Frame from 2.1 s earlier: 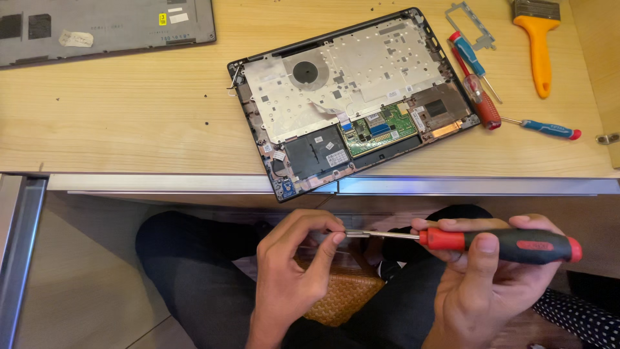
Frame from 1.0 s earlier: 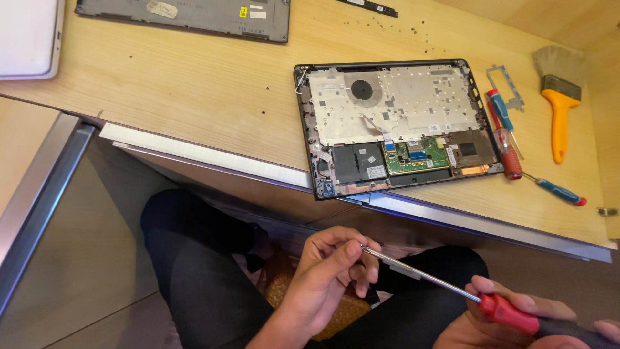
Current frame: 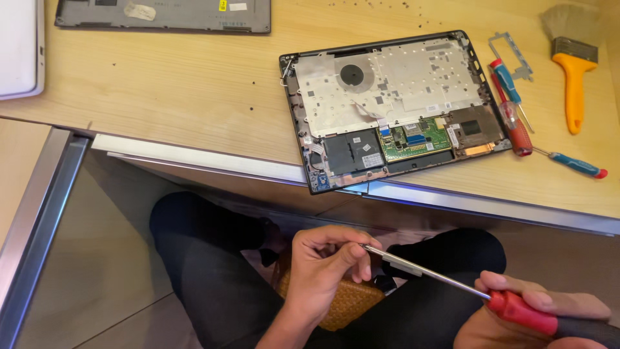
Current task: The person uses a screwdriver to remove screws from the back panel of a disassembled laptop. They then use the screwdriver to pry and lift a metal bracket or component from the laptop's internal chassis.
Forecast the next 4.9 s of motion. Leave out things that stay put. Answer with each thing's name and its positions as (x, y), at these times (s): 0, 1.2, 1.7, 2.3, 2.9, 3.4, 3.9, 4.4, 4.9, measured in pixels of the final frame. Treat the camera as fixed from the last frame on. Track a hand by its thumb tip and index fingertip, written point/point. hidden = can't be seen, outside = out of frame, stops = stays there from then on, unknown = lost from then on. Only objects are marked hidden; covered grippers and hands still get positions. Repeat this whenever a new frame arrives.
large red and black screwdriver: (539, 321) hidden hidden (618, 268) (481, 196) (488, 199) (540, 159) (482, 146) (426, 113)
open laptop chassis: (389, 109) (389, 109) (389, 109) (389, 109) (331, 122) (310, 121) (405, 116) (399, 114) (399, 114)
left hand: (365, 246)/(373, 244) (512, 315)/(538, 305) (510, 303)/(521, 289) (439, 240)/(439, 212) (317, 197)/(250, 137) (290, 202)/(229, 136) (368, 198)/(319, 110) (347, 193)/(324, 124) (344, 191)/(320, 127)

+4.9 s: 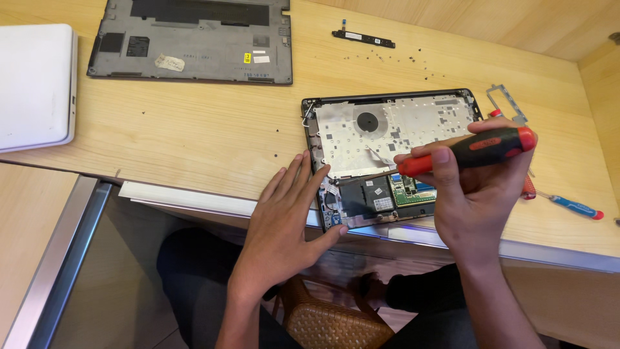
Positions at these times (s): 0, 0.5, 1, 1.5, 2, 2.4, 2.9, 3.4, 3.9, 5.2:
large red and black screwdriver: (426, 164) (420, 159) (467, 207) (465, 237) (494, 261) (495, 266) (509, 274) (512, 270) (519, 206) (396, 135)
left hand: (347, 225)/(328, 164) (346, 225)/(326, 163) (339, 220)/(336, 196) (362, 223)/(364, 219) (360, 228)/(363, 229) (358, 232)/(361, 233) (363, 241)/(363, 234) (363, 248)/(366, 239) (365, 220)/(331, 166) (359, 221)/(314, 165)
right hand: (442, 146)/(474, 136) (433, 142)/(468, 132) (496, 196)/(492, 193) (493, 227)/(487, 226) (532, 255)/(540, 250) (534, 261)/(538, 258) (552, 270)/(573, 266) (555, 266)/(565, 255) (552, 185)/(584, 182) (401, 115)/(450, 99)

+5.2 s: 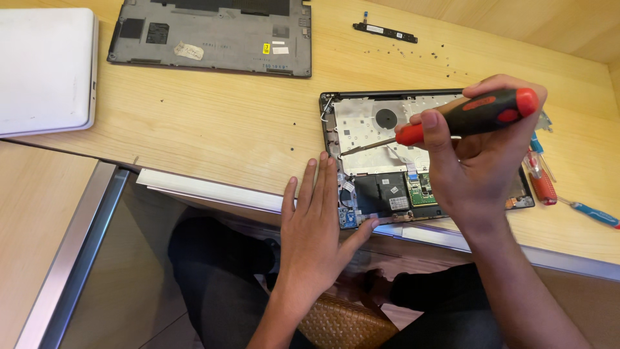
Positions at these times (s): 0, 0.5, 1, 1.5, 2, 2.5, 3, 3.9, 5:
large red and black screwdriver: (422, 132) (418, 134) (415, 134) (415, 139) (485, 179) (473, 175) (480, 137) (467, 148) (480, 159)
left hand: (375, 217)/(332, 158) (375, 217)/(331, 159) (374, 218)/(331, 160) (375, 217)/(331, 159) (373, 191)/(380, 181) (375, 185)/(378, 179) (367, 151)/(371, 146) (365, 158)/(371, 151) (366, 155)/(373, 156)
right hand: (429, 111)/(483, 97) (422, 111)/(474, 96) (421, 112)/(472, 98) (423, 118)/(475, 103) (516, 161)/(520, 159) (503, 160)/(505, 157) (514, 123)/(513, 126) (499, 131)/(501, 131) (523, 150)/(527, 144)

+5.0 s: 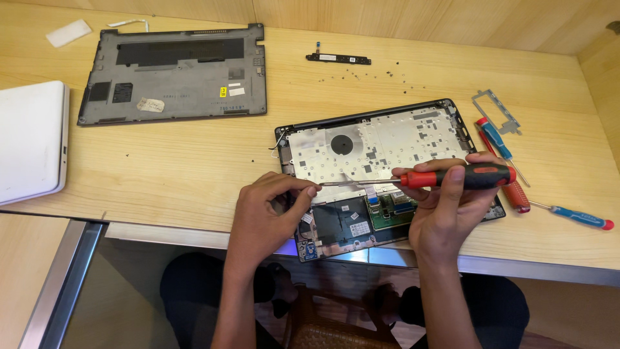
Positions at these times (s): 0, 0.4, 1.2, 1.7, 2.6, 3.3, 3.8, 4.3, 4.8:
large red and black screwdriver: (429, 179) (430, 180) (425, 177) (423, 177) (418, 168) (364, 150) (359, 153) (358, 157) (398, 152)
left hand: (313, 189)/(320, 189) (317, 191)/(320, 189) (315, 192)/(319, 190) (315, 195)/(318, 193) (291, 182)/(283, 140) (304, 203)/(271, 133) (306, 204)/(273, 135) (304, 203)/(283, 144) (299, 186)/(296, 180)
right hand: (465, 168)/(473, 160) (463, 168)/(472, 161) (451, 162)/(465, 157) (446, 161)/(462, 155) (440, 147)/(463, 141) (371, 120)/(400, 111) (366, 124)/(394, 115) (367, 128)/(399, 119) (421, 135)/(448, 126)

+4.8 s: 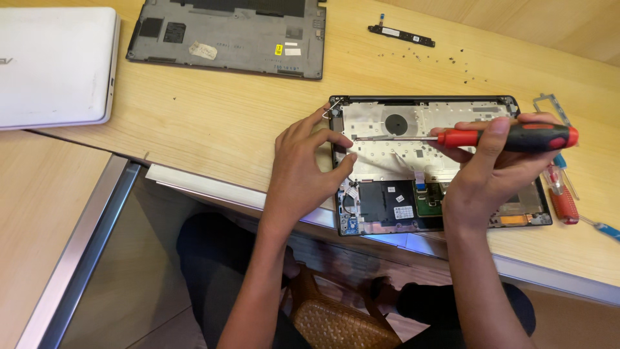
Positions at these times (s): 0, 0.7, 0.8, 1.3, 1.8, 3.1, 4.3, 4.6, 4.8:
large red and black screwdriver: (469, 138) (470, 146) (471, 145) (469, 147) (472, 144) (471, 147) (473, 146) stops
left hand: (352, 158)/(349, 152) (355, 150)/(354, 150) (356, 152)/(355, 152) (352, 150)/(351, 150) (350, 150)/(351, 151) (354, 154)/(353, 154) (356, 157)/(356, 157) (358, 158)/(358, 154) (356, 161)/(360, 135)
right hand: (502, 122)/(533, 117) (507, 128)/(531, 123) (507, 127)/(529, 123) (506, 130)/(533, 122) (508, 124)/(524, 128) (503, 125)/(523, 130) (504, 123)/(522, 126) (505, 124)/(520, 126) (509, 128)/(528, 126)

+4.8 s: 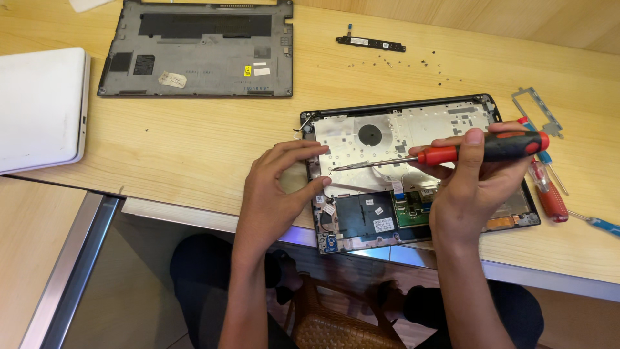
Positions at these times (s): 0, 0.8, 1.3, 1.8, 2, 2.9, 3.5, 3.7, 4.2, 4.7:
large red and black screwdriver: (449, 154) (419, 167) (415, 169) (407, 168) (391, 159) (370, 117) (384, 119) (393, 123) (362, 104) (357, 107)
left hand: (327, 178)/(328, 151) (328, 192)/(325, 143) (329, 193)/(325, 145) (327, 193)/(325, 145) (326, 194)/(324, 147) (426, 108)/(438, 92) (453, 104)/(478, 74) (459, 111)/(470, 104) (428, 79)/(453, 83) (427, 83)/(461, 67)
right hand: (476, 133)/(497, 128) (441, 146)/(470, 143) (433, 148)/(462, 145) (420, 150)/(463, 144) (391, 139)/(443, 130) (328, 146)/(354, 102) (355, 156)/(355, 148) (341, 150)/(341, 133) (365, 130)/(358, 116) (351, 142)/(341, 108)

